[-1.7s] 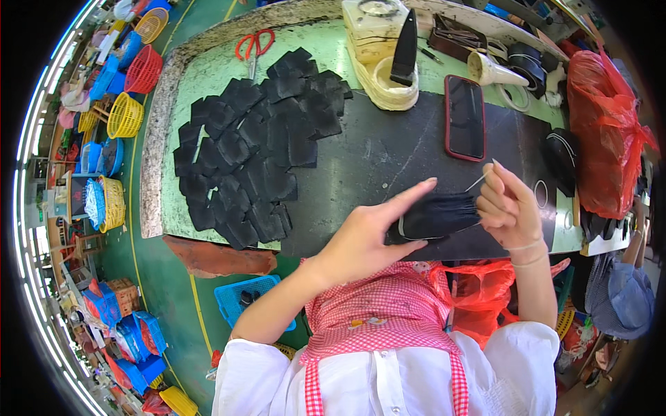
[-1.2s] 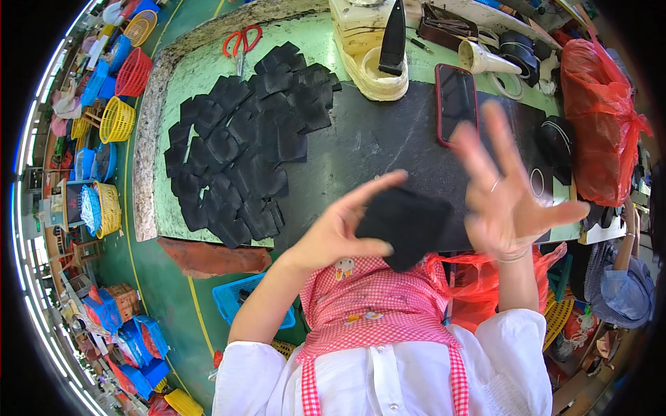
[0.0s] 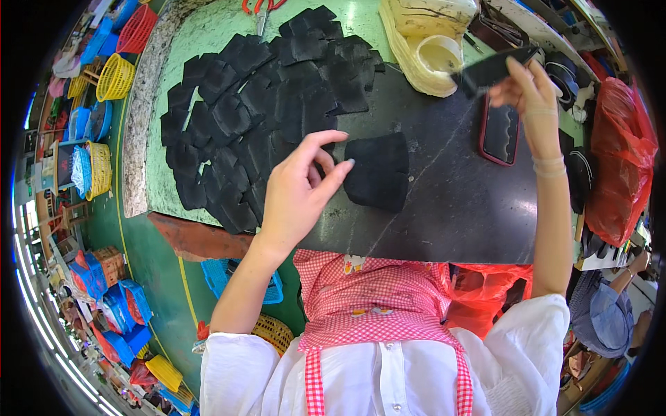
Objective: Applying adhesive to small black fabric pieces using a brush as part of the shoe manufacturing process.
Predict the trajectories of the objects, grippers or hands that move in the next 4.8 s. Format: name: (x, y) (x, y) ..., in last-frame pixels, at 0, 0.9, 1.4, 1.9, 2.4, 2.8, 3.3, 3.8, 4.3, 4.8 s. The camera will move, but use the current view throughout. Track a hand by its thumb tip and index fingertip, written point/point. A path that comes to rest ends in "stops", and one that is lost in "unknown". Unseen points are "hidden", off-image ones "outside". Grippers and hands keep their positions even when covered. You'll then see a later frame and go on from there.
black glue brush: (495, 71) (449, 209) (439, 162) (412, 239) (457, 57) (424, 118) (436, 221) (415, 172) (404, 254) (476, 51)
black fabric piece: (377, 172) (377, 173) (306, 114) (306, 114) (306, 114) (306, 114) (306, 114) hidden hidden hidden
black fabric piece: hidden hidden (377, 174) (382, 176) (272, 181) (272, 181) (272, 181) hidden hidden hidden
black fabric piece: hidden hidden hidden hidden (378, 176) (378, 176) (381, 178) (307, 123) stops
black fabric piece: hidden hidden hidden hidden hidden hidden hidden (380, 179) (383, 174) (232, 97)
left hand: (346, 168)/(343, 140) (359, 165)/(353, 150) (306, 176)/(293, 145) (361, 163)/(359, 143) (261, 146)/(249, 120) (352, 172)/(353, 148) (350, 163)/(348, 149) (354, 170)/(355, 146) (356, 167)/(355, 149) (233, 100)/(216, 87)
right hand: (503, 65)/(505, 68) (453, 213)/(454, 207) (445, 164)/(442, 153) (430, 234)/(417, 226) (469, 57)/(481, 66) (414, 145)/(419, 128) (433, 218)/(426, 216) (425, 186)/(413, 177) (416, 254)/(403, 245) (468, 68)/(482, 71)

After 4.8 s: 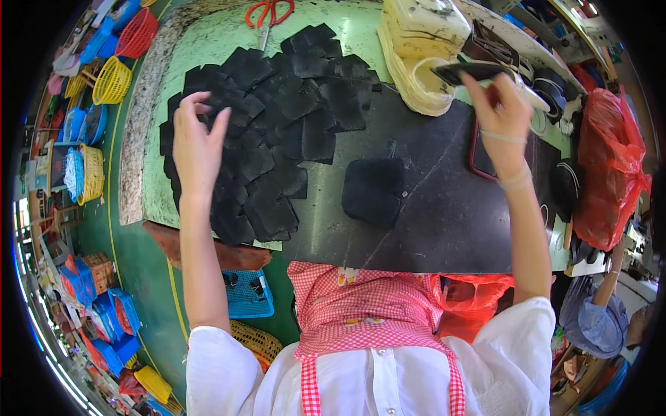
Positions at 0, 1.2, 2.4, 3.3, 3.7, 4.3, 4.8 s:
black glue brush: (470, 72) (478, 196) (485, 148) (423, 178) (446, 204) (478, 179) (450, 179)
black fabric piece: (233, 109) (228, 130) hidden hidden hidden hidden hidden
black fabric piece: (374, 190) (270, 183) hidden hidden hidden hidden hidden
black fabric piece: hidden (392, 191) (224, 132) (235, 108) stops
black fabric piece: hidden hidden (378, 190) (378, 190) (377, 190) (374, 191) (290, 100)
left hand: (233, 112)/(217, 97) (250, 195)/(243, 181) (205, 148)/(199, 137) (352, 185)/(354, 159) (352, 175)/(346, 162) (352, 192)/(350, 170) (299, 166)/(290, 132)
right hand: (462, 87)/(474, 89) (474, 198)/(475, 180) (482, 149)/(482, 140) (410, 201)/(412, 189) (437, 214)/(439, 209) (471, 182)/(476, 170) (441, 185)/(440, 173)

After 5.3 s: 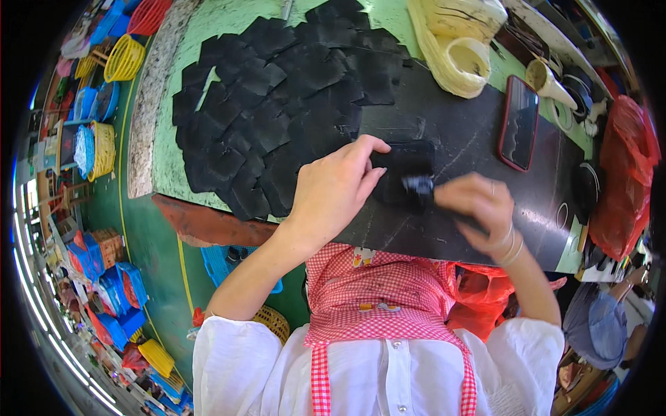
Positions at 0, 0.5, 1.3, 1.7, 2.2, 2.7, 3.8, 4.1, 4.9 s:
black glue brush: (445, 203) (494, 176) (446, 203) (516, 75) (443, 142) (434, 244) (496, 176) (511, 170) (421, 245)
black fabric piece: (402, 173) (236, 51) (266, 40) (266, 40) (266, 40) hidden hidden hidden hidden
black fabric piece: hidden (406, 175) (406, 175) (384, 70) (380, 54) stops
black fabric piece: hidden hidden hidden (402, 176) (402, 176) (407, 177) (379, 239) (399, 180) (398, 178)
left hand: (379, 173)/(382, 151) (228, 67)/(219, 62) (382, 165)/(382, 149) (351, 58)/(345, 52) (378, 170)/(383, 146) (388, 170)/(388, 158) (365, 245)/(375, 227) (390, 182)/(397, 159) (374, 170)/(377, 154)
right hand: (457, 209)/(444, 197) (492, 186)/(497, 176) (459, 208)/(441, 198) (511, 82)/(515, 83) (441, 151)/(458, 153) (447, 235)/(438, 224) (485, 178)/(487, 168) (507, 173)/(507, 161) (434, 243)/(421, 232)

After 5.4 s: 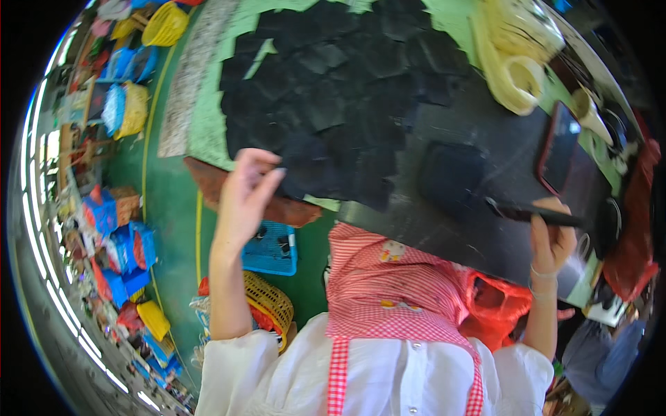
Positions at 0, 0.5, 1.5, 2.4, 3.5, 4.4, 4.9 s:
black glue brush: (534, 214) (468, 228) (557, 81) (468, 222) (471, 240) (478, 189) (469, 241)
black fabric piece: (451, 178) (451, 178) (267, 117) (263, 135) stops
black fabric piece: hidden hidden hidden hidden (442, 178) (371, 119) (371, 119)
left hand: (288, 174)/(280, 157) (425, 171)/(430, 152) (283, 122)/(274, 108) (426, 163)/(427, 152) (428, 168)/(429, 154) stops
right hand: (528, 217)/(532, 207) (472, 236)/(466, 222) (540, 92)/(551, 106) (469, 216)/(469, 209) (474, 240)/(467, 231) (475, 206)/(462, 191) (470, 245)/(459, 234)

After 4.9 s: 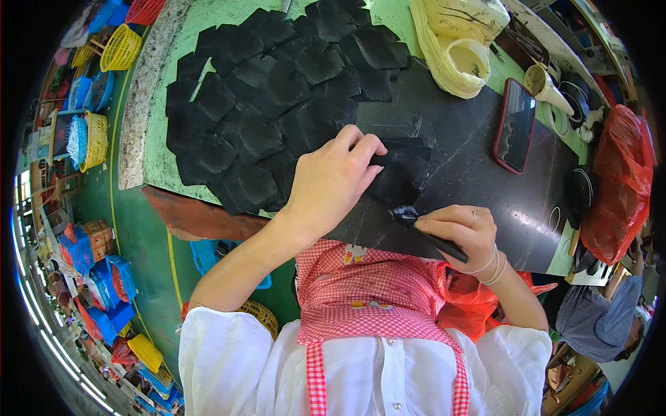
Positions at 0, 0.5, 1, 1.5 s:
black glue brush: (431, 234) (484, 62) (445, 140) (438, 216)
black fabric piece: (399, 172) (359, 89) stops
left hand: (375, 169)/(376, 151) (326, 97)/(323, 78) (371, 166)/(376, 146) (376, 165)/(375, 150)
right hand: (433, 238)/(419, 228) (492, 66)/(506, 78) (432, 157)/(439, 152) (434, 219)/(430, 215)

